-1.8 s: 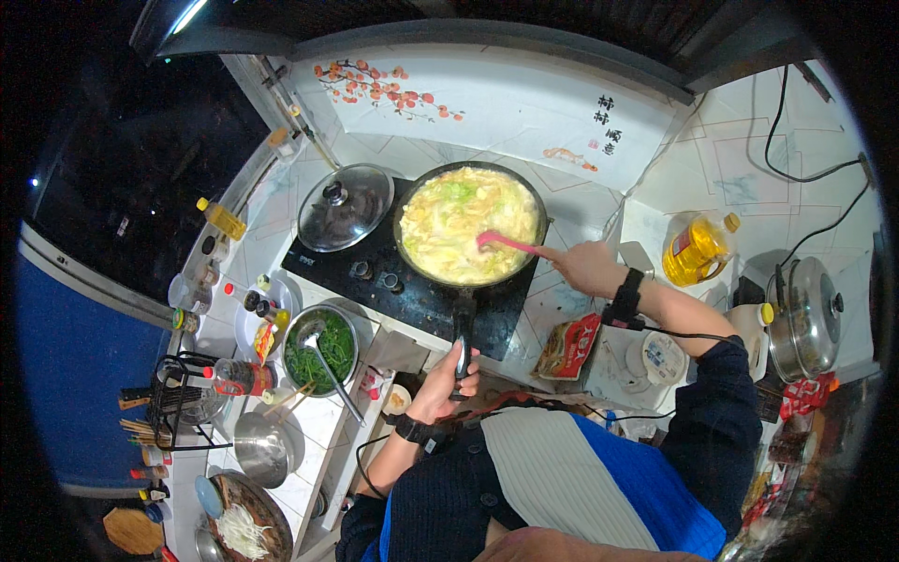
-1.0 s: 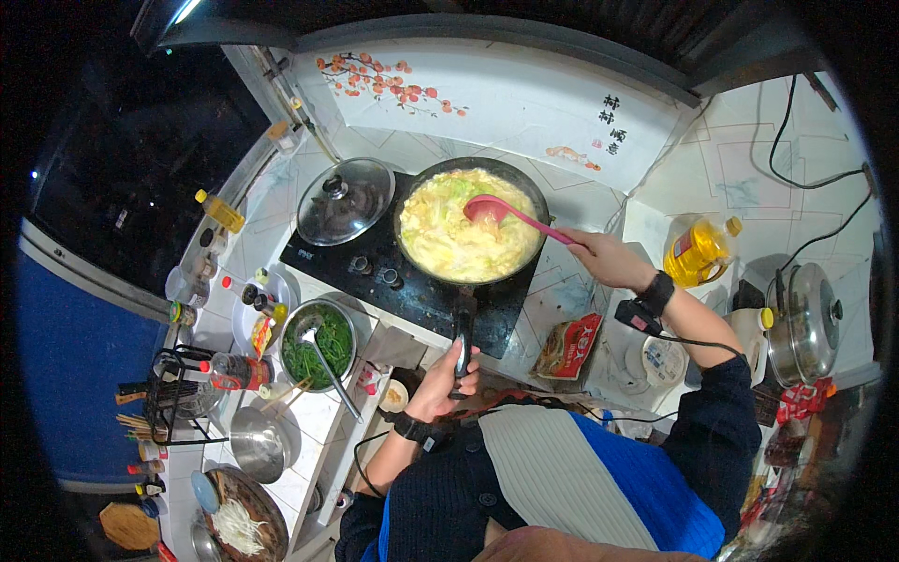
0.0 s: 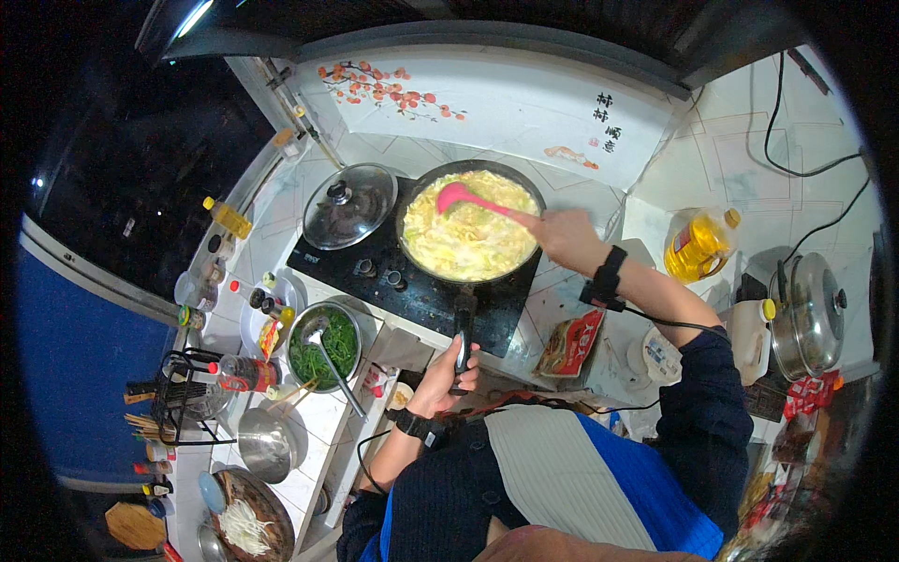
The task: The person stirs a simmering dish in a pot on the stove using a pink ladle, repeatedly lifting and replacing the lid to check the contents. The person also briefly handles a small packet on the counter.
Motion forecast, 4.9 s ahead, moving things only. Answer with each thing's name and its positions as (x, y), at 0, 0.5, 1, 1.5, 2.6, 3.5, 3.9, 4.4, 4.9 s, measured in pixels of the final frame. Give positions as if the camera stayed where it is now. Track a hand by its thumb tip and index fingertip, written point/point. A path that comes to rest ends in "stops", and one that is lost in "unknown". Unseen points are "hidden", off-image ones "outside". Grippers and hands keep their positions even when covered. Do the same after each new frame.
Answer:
pink ladle: (482, 202) (492, 233) (455, 219) (475, 201) (509, 173) (523, 238) (526, 196) (531, 226) (527, 186)
right hand: (544, 235)/(514, 217) (554, 259)/(535, 244) (513, 249)/(485, 227) (524, 224)/(498, 205) (553, 211)/(539, 190) (577, 261)/(550, 244) (595, 218)/(566, 203) (580, 241)/(560, 228) (571, 223)/(561, 205)

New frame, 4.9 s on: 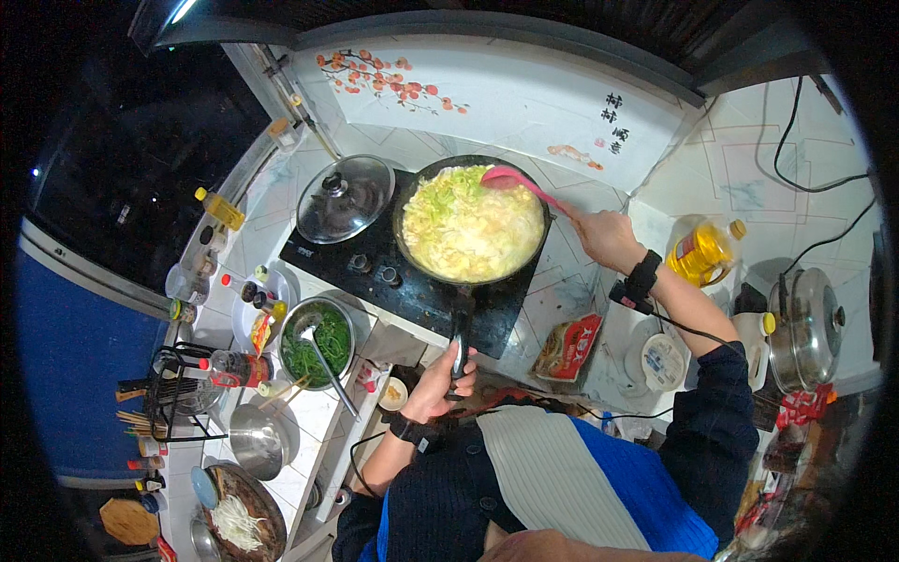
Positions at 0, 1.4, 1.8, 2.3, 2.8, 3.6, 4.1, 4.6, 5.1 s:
pink ladle: (530, 185) (506, 230) (526, 255) (503, 195) (494, 177) (476, 201) (511, 212) (494, 197) (487, 214)
right hand: (574, 226)/(564, 206) (566, 252)/(537, 232) (587, 279)/(560, 258) (552, 235)/(536, 211) (540, 215)/(516, 189) (524, 223)/(496, 203) (572, 238)/(543, 216) (547, 228)/(529, 210) (537, 248)/(523, 226)

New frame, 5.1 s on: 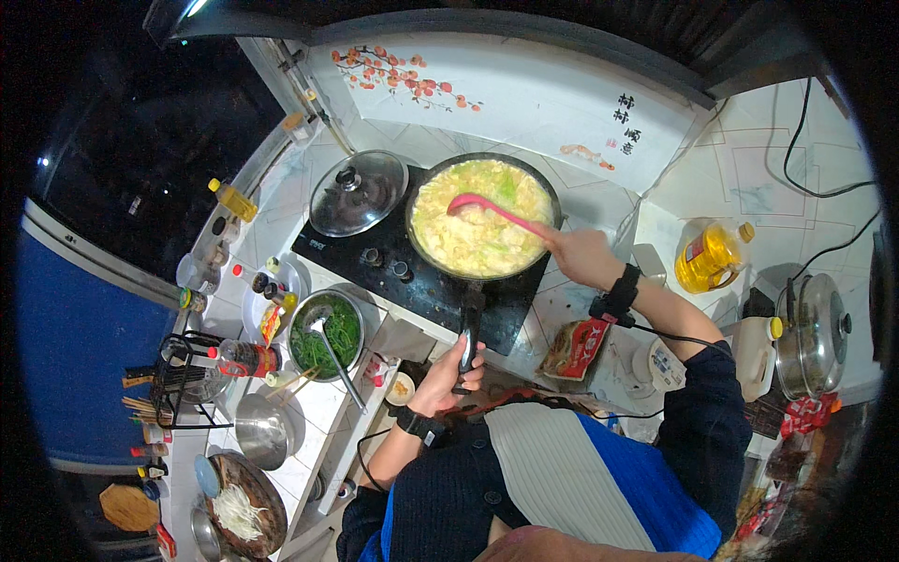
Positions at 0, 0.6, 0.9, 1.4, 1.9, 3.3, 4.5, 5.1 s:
pink ladle: (499, 211) (528, 220) (528, 216) (541, 192) (517, 197) (196, 491) (232, 508) (232, 508)
red seasoning packet: (575, 348) (575, 348) (575, 348) (575, 348) (575, 348) (575, 348) (577, 345) (539, 403)
left hand: (460, 337)/(481, 349) (452, 335)/(482, 347) (429, 351)/(456, 355) (384, 374)/(404, 371) (384, 370)/(402, 367) (303, 501)/(314, 493) (341, 434)/(357, 440) (479, 417)/(494, 379)
right hand: (548, 245)/(534, 224) (567, 249)/(557, 238) (568, 252)/(556, 239) (582, 244)/(572, 240) (585, 262)/(564, 234) (311, 434)/(321, 445) (556, 365)/(568, 361) (580, 397)/(577, 387)

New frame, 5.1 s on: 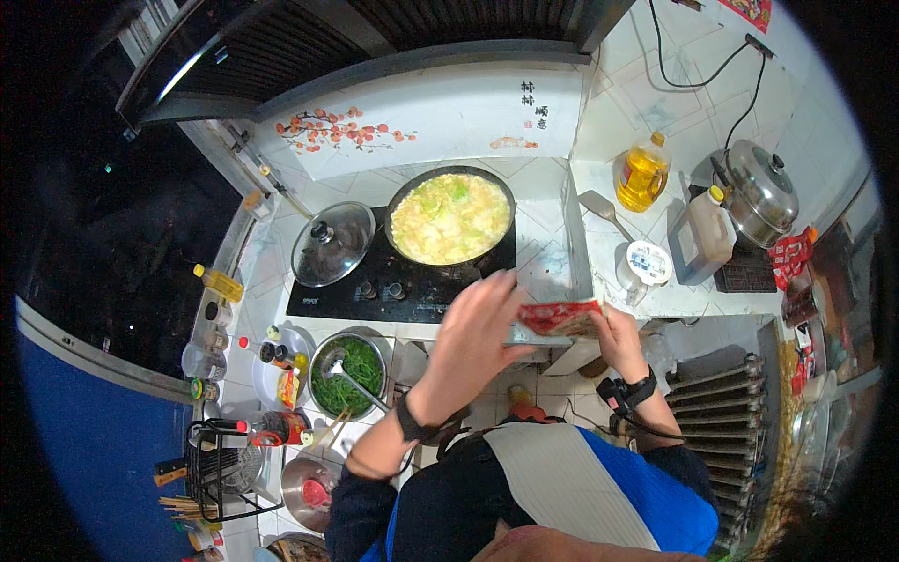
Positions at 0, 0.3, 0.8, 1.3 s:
red seasoning packet: (560, 319) (564, 327) (548, 225) (501, 137)
left hand: (519, 346)/(517, 301) (553, 297)/(553, 291) (517, 179)/(521, 190) (347, 288)/(328, 249)
right hand: (590, 313)/(584, 309) (611, 312)/(627, 281) (570, 264)/(572, 234) (533, 146)/(530, 141)

